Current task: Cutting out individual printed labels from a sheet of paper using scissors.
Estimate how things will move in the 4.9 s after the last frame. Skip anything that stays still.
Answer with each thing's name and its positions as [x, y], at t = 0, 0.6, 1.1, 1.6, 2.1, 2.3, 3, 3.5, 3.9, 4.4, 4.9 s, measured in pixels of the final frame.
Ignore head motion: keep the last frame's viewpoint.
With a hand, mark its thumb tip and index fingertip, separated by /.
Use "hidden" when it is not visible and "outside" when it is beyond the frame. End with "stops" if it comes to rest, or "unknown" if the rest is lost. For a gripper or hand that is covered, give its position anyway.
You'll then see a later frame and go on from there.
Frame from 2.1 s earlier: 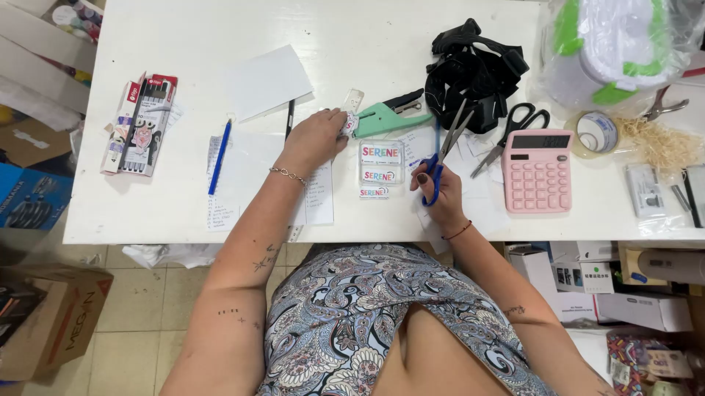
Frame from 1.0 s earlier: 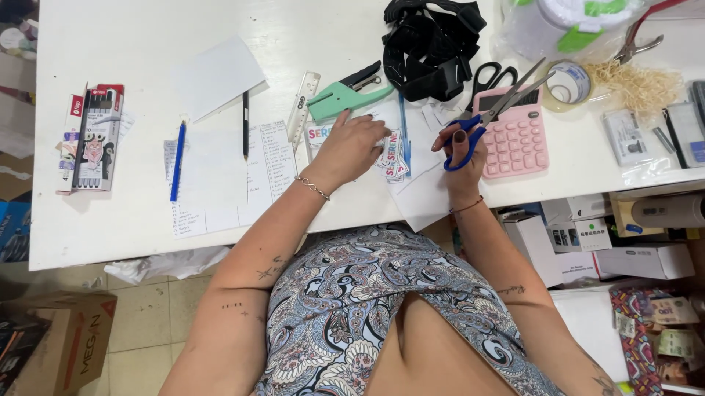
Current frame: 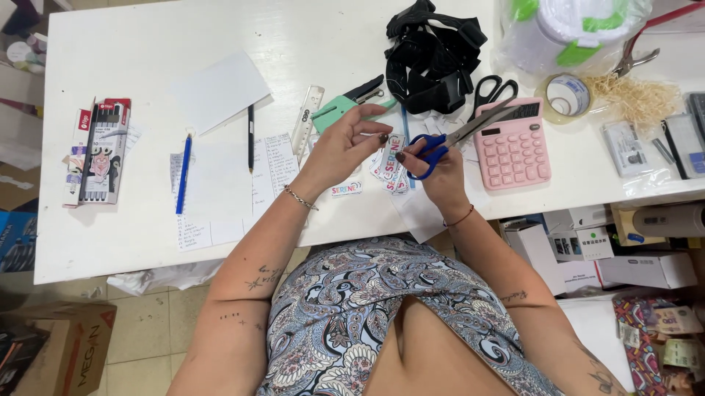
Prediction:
blue-handled scissors: [448, 142] [417, 144] [394, 160] stops
printed SERENE label: [389, 154] [377, 130] [367, 115] stops
left hand: [380, 140]/[382, 108] [370, 145]/[371, 125] [369, 132]/[364, 116] stops
right hand: [399, 158]/[412, 154] [397, 156]/[393, 171] [386, 182]/[384, 199] [383, 184]/[385, 200] [381, 183]/[385, 196] [382, 182]/[385, 196] [383, 182]/[386, 192] stops

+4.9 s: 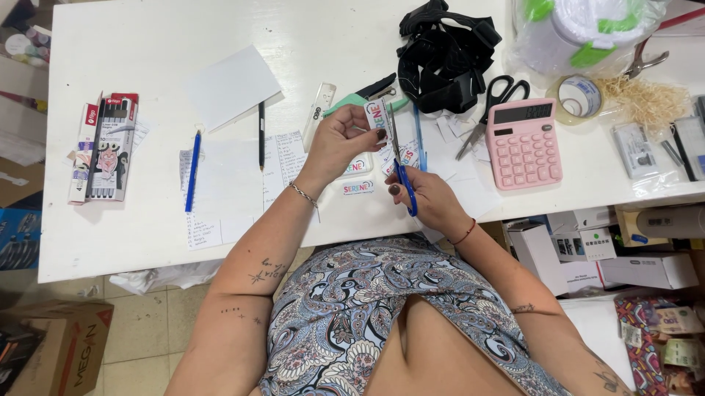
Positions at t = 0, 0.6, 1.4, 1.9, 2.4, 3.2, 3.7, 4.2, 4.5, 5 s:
printed SERENE label: [376, 117] [375, 118] [373, 117] [373, 122] [379, 132] [377, 133] [387, 148] stops
left hand: [382, 132]/[374, 119] [381, 133]/[373, 119] [380, 133]/[372, 120] [373, 123]/[368, 116] [378, 128]/[377, 135] [373, 131]/[373, 132] [381, 142]/[381, 144] [379, 141]/[382, 137] stops
right hand: [389, 180]/[391, 189] [390, 180]/[391, 188] [391, 181]/[397, 190] [390, 183]/[401, 192] [391, 182]/[399, 192] [388, 182]/[403, 200] [393, 179]/[399, 190] stops

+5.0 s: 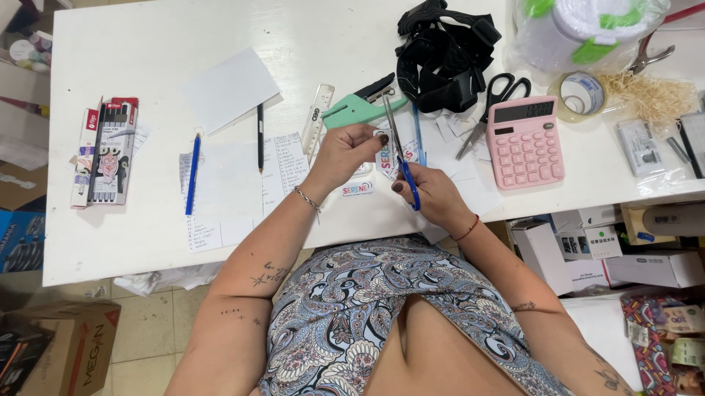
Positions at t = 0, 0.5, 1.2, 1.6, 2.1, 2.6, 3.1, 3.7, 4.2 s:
printed SERENE label: [384, 151] [377, 152] [368, 146] [364, 135] stops
left hand: [380, 141]/[381, 136] [375, 145]/[381, 138] [376, 139]/[380, 134] [374, 140]/[378, 135] [373, 142]/[377, 137] [373, 141]/[377, 137] [373, 141]/[377, 136] [377, 133]/[377, 121] [373, 131]/[376, 121]
right hand: [393, 180]/[400, 188] [391, 183]/[398, 189] [393, 183]/[403, 190] [391, 185]/[401, 193] [392, 188]/[404, 195] [392, 185]/[408, 194] [394, 183]/[412, 196] [397, 179]/[411, 199] [396, 180]/[406, 199]

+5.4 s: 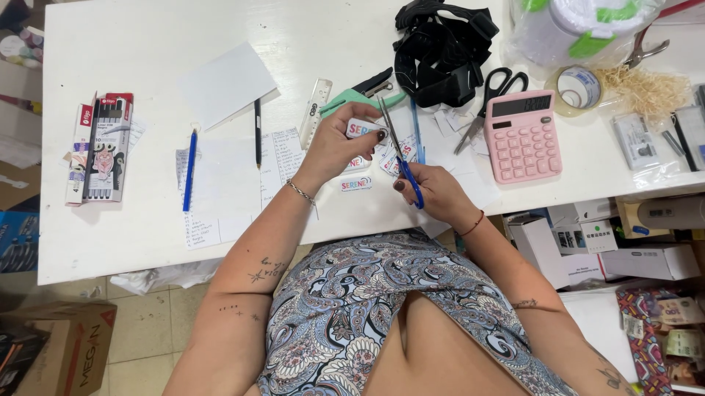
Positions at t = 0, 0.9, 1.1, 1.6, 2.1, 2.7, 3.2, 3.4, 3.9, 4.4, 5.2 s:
printed SERENE label: [365, 130] [365, 120] [366, 122] [366, 115] [367, 115] [365, 116] [364, 120] [371, 126] [370, 127] [373, 129] [383, 144]
left hand: [380, 136]/[377, 114] [376, 130]/[370, 120] [375, 133]/[369, 122] [375, 130]/[370, 124] [375, 131]/[371, 125] [373, 132]/[369, 124] [363, 120]/[360, 124] [366, 126]/[364, 130] [367, 127]/[365, 132] [367, 129]/[365, 133] [375, 131]/[379, 129]

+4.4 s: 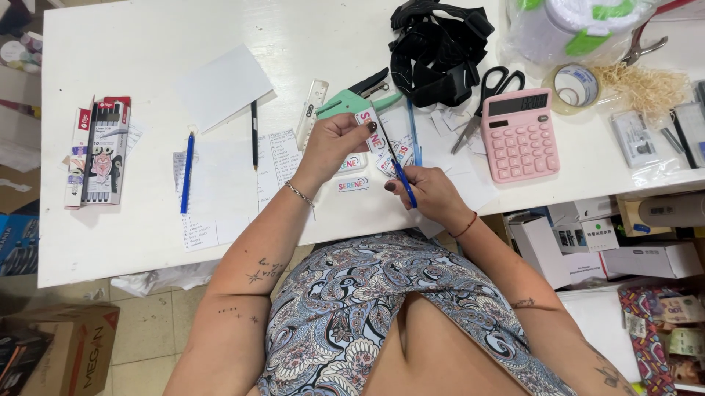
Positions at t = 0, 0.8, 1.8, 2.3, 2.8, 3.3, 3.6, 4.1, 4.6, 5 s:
printed SERENE label: [371, 130] [382, 145] [377, 148] [374, 149] [373, 146] [367, 137] [363, 136] [361, 132] stops
left hand: [366, 130]/[364, 134] [374, 132]/[377, 131] [373, 132]/[378, 129] [373, 137]/[378, 133] [372, 134]/[376, 129] [369, 129]/[367, 121] stops

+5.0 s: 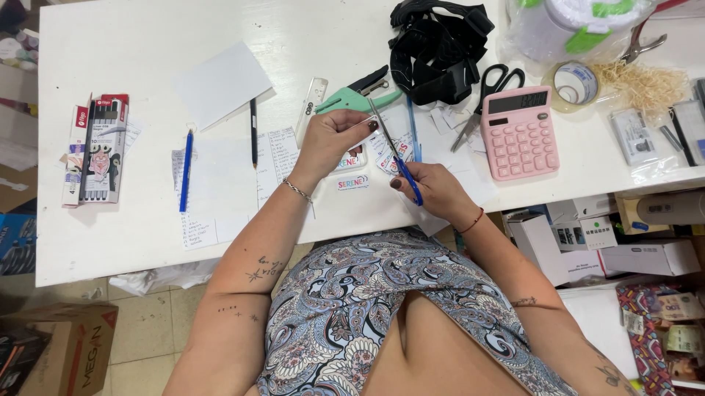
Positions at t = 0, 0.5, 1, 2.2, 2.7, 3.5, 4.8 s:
blue-handled scissors: [397, 155] [397, 154] [405, 149] [446, 120] [452, 109] [451, 107] [458, 110]
printed SERENE label: [358, 129] [358, 128] [364, 120] [388, 137] [408, 126] [407, 125] [411, 119]
left hand: [369, 127]/[367, 120] [369, 126]/[366, 118] [358, 116]/[358, 105] [357, 137]/[359, 125] [345, 143]/[344, 135] [344, 130]/[344, 131] [368, 92]/[368, 86]
right hand: [392, 176]/[404, 190] [392, 173]/[404, 192] [397, 166]/[406, 193] [403, 139]/[413, 132] [422, 129]/[431, 124] [422, 128]/[430, 124] [425, 123]/[434, 122]

